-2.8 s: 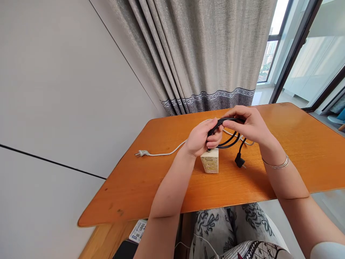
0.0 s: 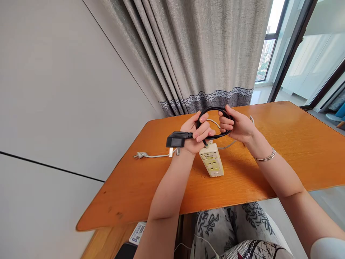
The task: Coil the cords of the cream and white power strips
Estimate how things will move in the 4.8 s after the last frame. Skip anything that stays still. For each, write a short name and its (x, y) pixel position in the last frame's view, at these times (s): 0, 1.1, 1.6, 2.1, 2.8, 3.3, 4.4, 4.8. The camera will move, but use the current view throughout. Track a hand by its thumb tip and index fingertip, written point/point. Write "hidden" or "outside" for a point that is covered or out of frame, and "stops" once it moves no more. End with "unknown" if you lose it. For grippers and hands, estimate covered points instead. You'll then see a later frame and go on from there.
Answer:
cream power strip with black cord: (212, 160) (217, 153) (216, 152) (211, 154) (210, 149) (203, 138) (219, 119) (218, 117)
left hand: (198, 112)/(198, 122) (222, 129)/(216, 99) (207, 114)/(214, 103) (210, 114)/(212, 113) (204, 105)/(199, 118) (170, 98)/(172, 111) (209, 117)/(211, 120) (202, 110)/(212, 114)
right hand: (220, 100)/(220, 116) (235, 104)/(237, 107) (235, 96)/(234, 108) (225, 97)/(227, 112) (224, 100)/(212, 111) (211, 152)/(207, 142) (219, 119)/(225, 106) (220, 115)/(223, 109)

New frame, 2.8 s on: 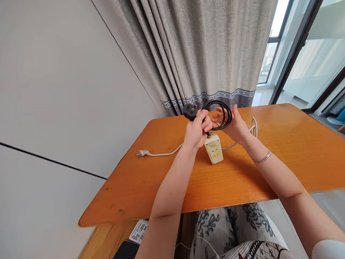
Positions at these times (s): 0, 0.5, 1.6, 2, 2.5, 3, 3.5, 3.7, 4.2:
cream power strip with black cord: (213, 148) (206, 138) (222, 119) (222, 117) (228, 107) (225, 108) (228, 106) stops
left hand: (208, 105)/(203, 117) (176, 97)/(178, 110) (212, 117)/(215, 120) (205, 111)/(215, 115) (225, 125)/(206, 101) (221, 118)/(211, 103) (227, 122)/(204, 99) (225, 119)/(205, 99) (221, 116)/(206, 100)
right hand: (228, 100)/(216, 111) (213, 152)/(210, 141) (223, 119)/(228, 107) (223, 115)/(226, 109) (229, 105)/(230, 105) (226, 106)/(226, 107) (229, 103)/(229, 105) stops

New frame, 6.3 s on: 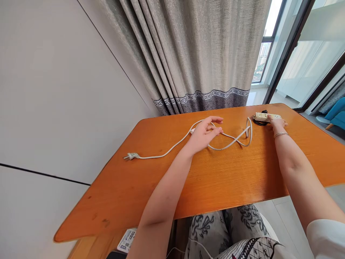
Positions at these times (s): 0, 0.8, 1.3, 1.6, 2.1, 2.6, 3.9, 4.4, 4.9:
white power strip with blue sockets and white cord: (193, 132) (197, 135) (202, 140) (191, 127) (188, 130) (207, 116) (209, 165) (210, 165) (204, 162)
left hand: (222, 129)/(222, 122) (214, 150)/(214, 150) (185, 102)/(186, 116) (140, 93)/(150, 104) (174, 97)/(182, 109) (210, 116)/(210, 123) (217, 117)/(218, 132) (219, 115)/(215, 130) (198, 104)/(199, 123)
right hand: (267, 117)/(279, 118) (222, 108)/(220, 106) (224, 120)/(221, 116) (210, 133)/(208, 135) (221, 129)/(216, 121) (212, 144)/(203, 128) (228, 105)/(228, 119) (231, 102)/(228, 113) (222, 114)/(219, 116)

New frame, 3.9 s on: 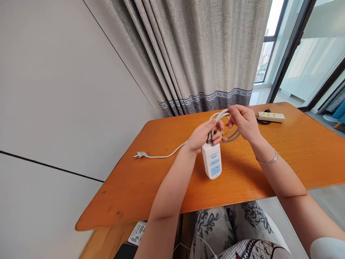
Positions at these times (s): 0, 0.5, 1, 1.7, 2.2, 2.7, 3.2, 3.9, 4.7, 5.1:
white power strip with blue sockets and white cord: (212, 160) (213, 160) (208, 158) (199, 142) (198, 135) (208, 140) (204, 138) (202, 112) (181, 108) (203, 146)
left hand: (219, 116)/(221, 131) (222, 114)/(218, 129) (202, 104)/(203, 122) (166, 96)/(176, 112) (150, 94)/(168, 112) (192, 106)/(196, 118) (176, 104)/(185, 119) (204, 121)/(207, 117) (192, 112)/(194, 113) (211, 112)/(207, 122)
right hand: (229, 104)/(230, 118) (233, 101)/(231, 113) (224, 113)/(222, 116) (221, 128)/(212, 118) (221, 121)/(214, 110) (219, 133)/(209, 127) (227, 124)/(218, 117) (218, 137)/(212, 124) (210, 148)/(200, 137) (227, 114)/(220, 110)

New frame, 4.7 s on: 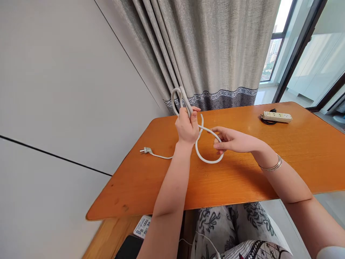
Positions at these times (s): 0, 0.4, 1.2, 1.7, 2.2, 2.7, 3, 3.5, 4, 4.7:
white power strip with blue sockets and white cord: (185, 106) (206, 145) (195, 166) (194, 162) (206, 164) (210, 167) (211, 166) (211, 162) (214, 155) (212, 139)
left hand: (196, 110)/(198, 111) (215, 111)/(211, 121) (149, 97)/(170, 119) (143, 94)/(162, 115) (193, 106)/(196, 121) (197, 109)/(199, 124) (190, 105)/(194, 124) (194, 106)/(199, 118) (184, 101)/(193, 117) (188, 103)/(195, 119)
right hand: (213, 146)/(204, 136) (231, 113)/(224, 109) (236, 110)/(234, 111) (228, 116)/(234, 92) (228, 111)/(238, 85) (229, 109)/(229, 102) (228, 109)/(221, 112) (229, 111)/(223, 107) (222, 114)/(214, 105) (223, 133)/(214, 121)

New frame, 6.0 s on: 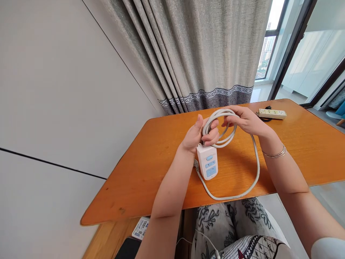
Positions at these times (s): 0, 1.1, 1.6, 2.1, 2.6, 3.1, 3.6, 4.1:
white power strip with blue sockets and white cord: (208, 161) (210, 160) (202, 133) (200, 113) (188, 108) (210, 155) (212, 148) (215, 149)
left hand: (207, 108)/(210, 129) (187, 103)/(195, 121) (157, 99)/(174, 111) (211, 113)/(205, 117) (199, 109)/(196, 117) (182, 100)/(197, 123) (188, 99)/(199, 117) (208, 107)/(219, 117)
right hand: (222, 118)/(218, 117) (222, 106)/(216, 116) (224, 134)/(214, 121) (214, 138)/(209, 134) (217, 133)/(207, 122) (229, 100)/(212, 110) (220, 108)/(218, 110) (231, 103)/(228, 104)

